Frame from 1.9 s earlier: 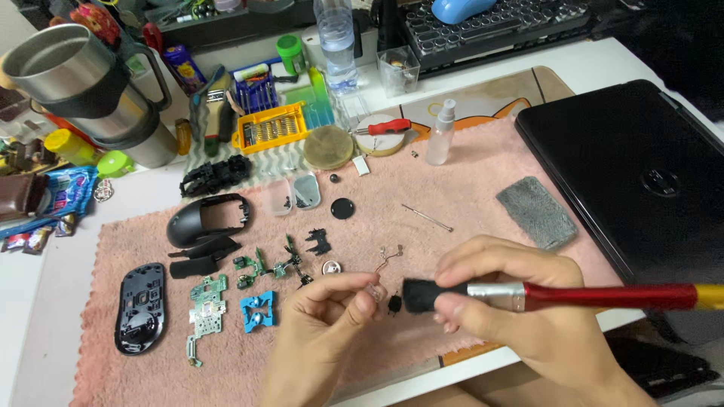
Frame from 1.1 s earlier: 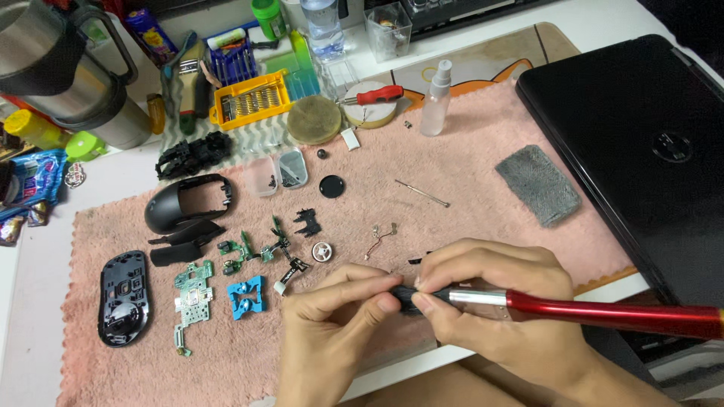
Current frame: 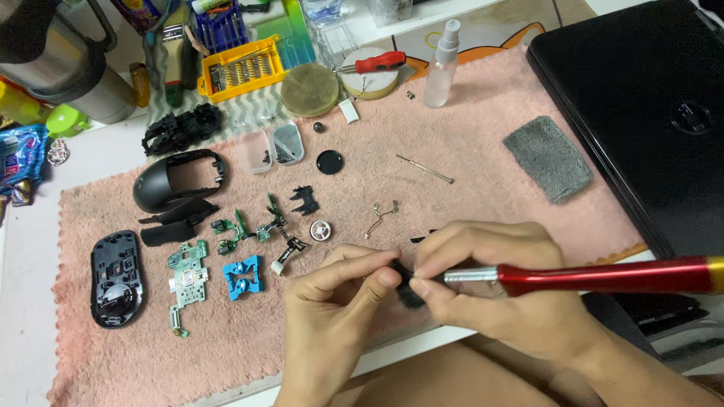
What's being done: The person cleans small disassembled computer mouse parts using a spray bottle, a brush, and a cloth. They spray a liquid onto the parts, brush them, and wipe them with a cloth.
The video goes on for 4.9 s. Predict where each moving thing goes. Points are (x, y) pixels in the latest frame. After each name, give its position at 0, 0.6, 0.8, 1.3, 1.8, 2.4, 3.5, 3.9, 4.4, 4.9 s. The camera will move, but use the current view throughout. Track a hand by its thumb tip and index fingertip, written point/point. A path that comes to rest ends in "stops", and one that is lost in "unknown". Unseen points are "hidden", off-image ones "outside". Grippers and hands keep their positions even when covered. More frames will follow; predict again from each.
red-handled paintbrush: (532, 279) (537, 268) (510, 288) (594, 262) (561, 283) (551, 284) (597, 206) (627, 209) (590, 270) (609, 285)
small black mouse side button: (417, 240) (417, 240) (417, 240) (417, 240) (417, 240) (417, 240) (417, 240) (420, 246) (424, 255) (429, 274)
left hand: (395, 276)/(397, 258) (397, 280)/(399, 265) (391, 276)/(396, 260) (381, 282)/(389, 263) (403, 288)/(397, 271) (412, 296)/(412, 275) (407, 244)/(410, 225) (394, 240)/(413, 230) (427, 274)/(424, 255) (433, 289)/(420, 251)
right hand: (415, 285)/(422, 280) (418, 272)/(429, 268) (411, 299)/(416, 302) (458, 278)/(463, 256) (428, 282)/(433, 267) (429, 289)/(428, 280) (485, 216)/(489, 205) (501, 219)/(504, 213) (456, 273)/(461, 261) (465, 288)/(468, 277)

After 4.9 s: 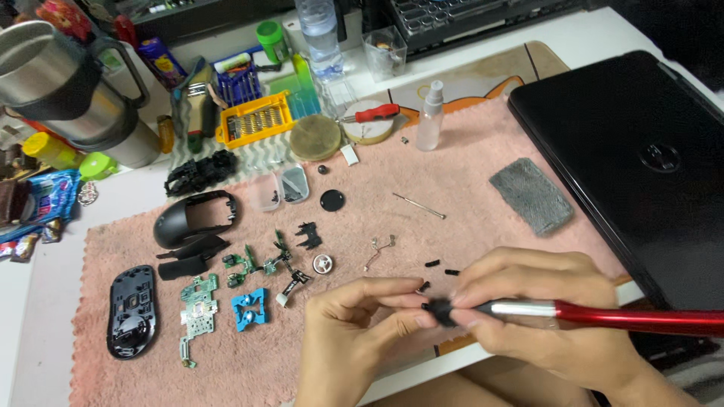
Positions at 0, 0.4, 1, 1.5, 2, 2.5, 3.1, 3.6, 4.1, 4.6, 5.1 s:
red-handled paintbrush: (583, 315) (559, 317) (542, 319) (546, 306) (585, 269) (649, 236) (627, 268) (600, 323) (580, 320) (566, 323) (592, 324)
small black mouse side button: (427, 306) (426, 308) (421, 312) (422, 293) (412, 269) hidden hidden (406, 264) stops
small black mouse side button: (424, 286) (424, 286) (424, 286) (424, 286) (424, 286) (424, 286) (440, 283) (442, 297) (446, 304) (437, 304) (438, 305)
left hand: (431, 321)/(419, 285) (431, 324)/(421, 293) (425, 325)/(416, 298) (418, 305)/(421, 283) (414, 279)/(409, 256) (424, 279)/(419, 271) (437, 291)/(441, 282) (440, 308)/(449, 293) (444, 319)/(450, 305) (435, 315)/(439, 303) (439, 322)/(432, 303)
right hand: (457, 319)/(460, 309) (450, 318)/(454, 316) (448, 319)/(445, 321) (440, 301)/(442, 297) (472, 271)/(472, 261) (526, 234)/(535, 224) (498, 272)/(505, 260) (472, 309)/(479, 302) (467, 313)/(468, 305) (455, 311)/(460, 308) (464, 302)/(472, 298)

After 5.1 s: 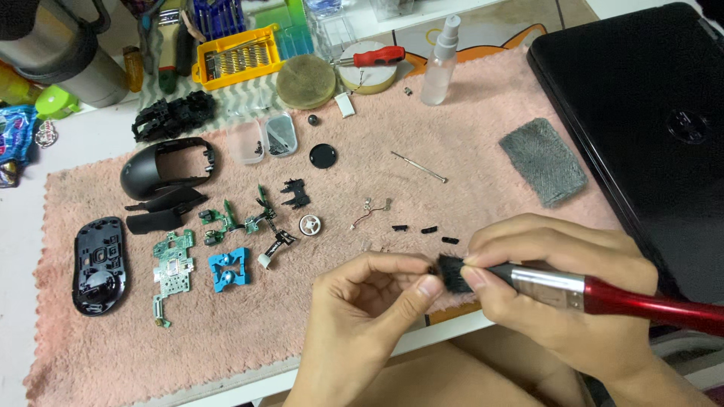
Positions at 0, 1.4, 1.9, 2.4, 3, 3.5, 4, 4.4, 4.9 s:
red-handled paintbrush: (611, 300) (643, 207) (644, 212) (638, 268) (630, 279) (627, 277) (614, 277) (596, 274) (631, 273)
small black mouse side button: (433, 270) hidden hidden hidden hidden (414, 236) stops
small black mouse side button: (429, 230) (429, 230) (435, 213) (442, 217) (447, 248) (441, 259) (440, 266) (434, 253) (423, 232)
left hand: (434, 288)/(428, 269) (425, 236)/(421, 218) (402, 242)/(427, 221) (443, 234)/(441, 200) (451, 262)/(454, 244) (443, 276)/(445, 260) (441, 281)/(447, 268) (435, 264)/(439, 251) (426, 248)/(432, 231)
right hand: (466, 269)/(475, 265) (516, 201)/(523, 195) (516, 209)/(519, 207) (488, 249)/(495, 238) (479, 268)/(482, 256) (478, 271)/(483, 264) (474, 273)/(475, 271) (467, 275)/(468, 277) (484, 255)/(491, 245)

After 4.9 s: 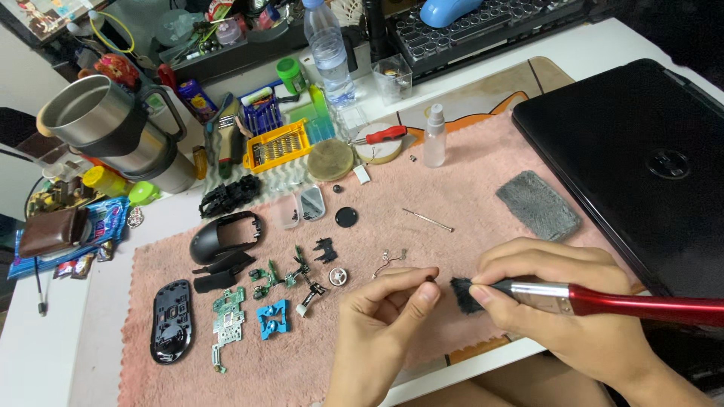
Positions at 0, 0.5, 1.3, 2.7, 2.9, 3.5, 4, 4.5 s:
red-handled paintbrush: (594, 302) (602, 304) (578, 298) (598, 258) (598, 261) (576, 283) stops
small black mouse side button: (430, 279) (445, 292) (444, 292) hidden hidden hidden hidden (441, 272)
small black mouse side button: (462, 283) (462, 283) (462, 283) (462, 283) (462, 283) (450, 266) (450, 279) (449, 286)
left hand: (433, 292)/(437, 278) (451, 311)/(445, 294) (448, 312)/(445, 301) (458, 281)/(458, 272) (465, 289)/(461, 286) (448, 276)/(453, 257) (450, 293)/(450, 277) (453, 310)/(452, 295)
right hand: (475, 295)/(480, 285) (480, 294)/(486, 282) (467, 302)/(471, 298) (490, 265)/(493, 255) (492, 266)/(499, 261) (473, 283)/(476, 277) (469, 293)/(473, 286) (468, 291)/(472, 288)

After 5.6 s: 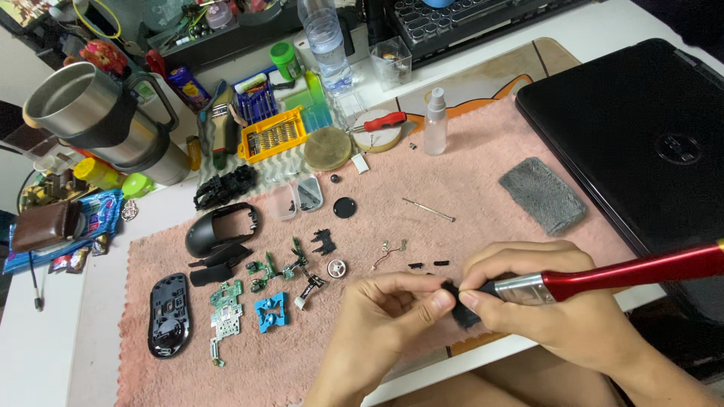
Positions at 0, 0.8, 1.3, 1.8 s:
red-handled paintbrush: (571, 283) (622, 280) (590, 286) (540, 181)
small black mouse side button: (447, 286) (436, 277) (445, 290) (429, 272)
left hand: (449, 303)/(448, 288) (450, 293)/(444, 272) (460, 313)/(448, 295) (435, 282)/(431, 259)
right hand: (462, 299)/(462, 298) (491, 272)/(498, 268) (466, 295)/(471, 294) (500, 224)/(519, 214)

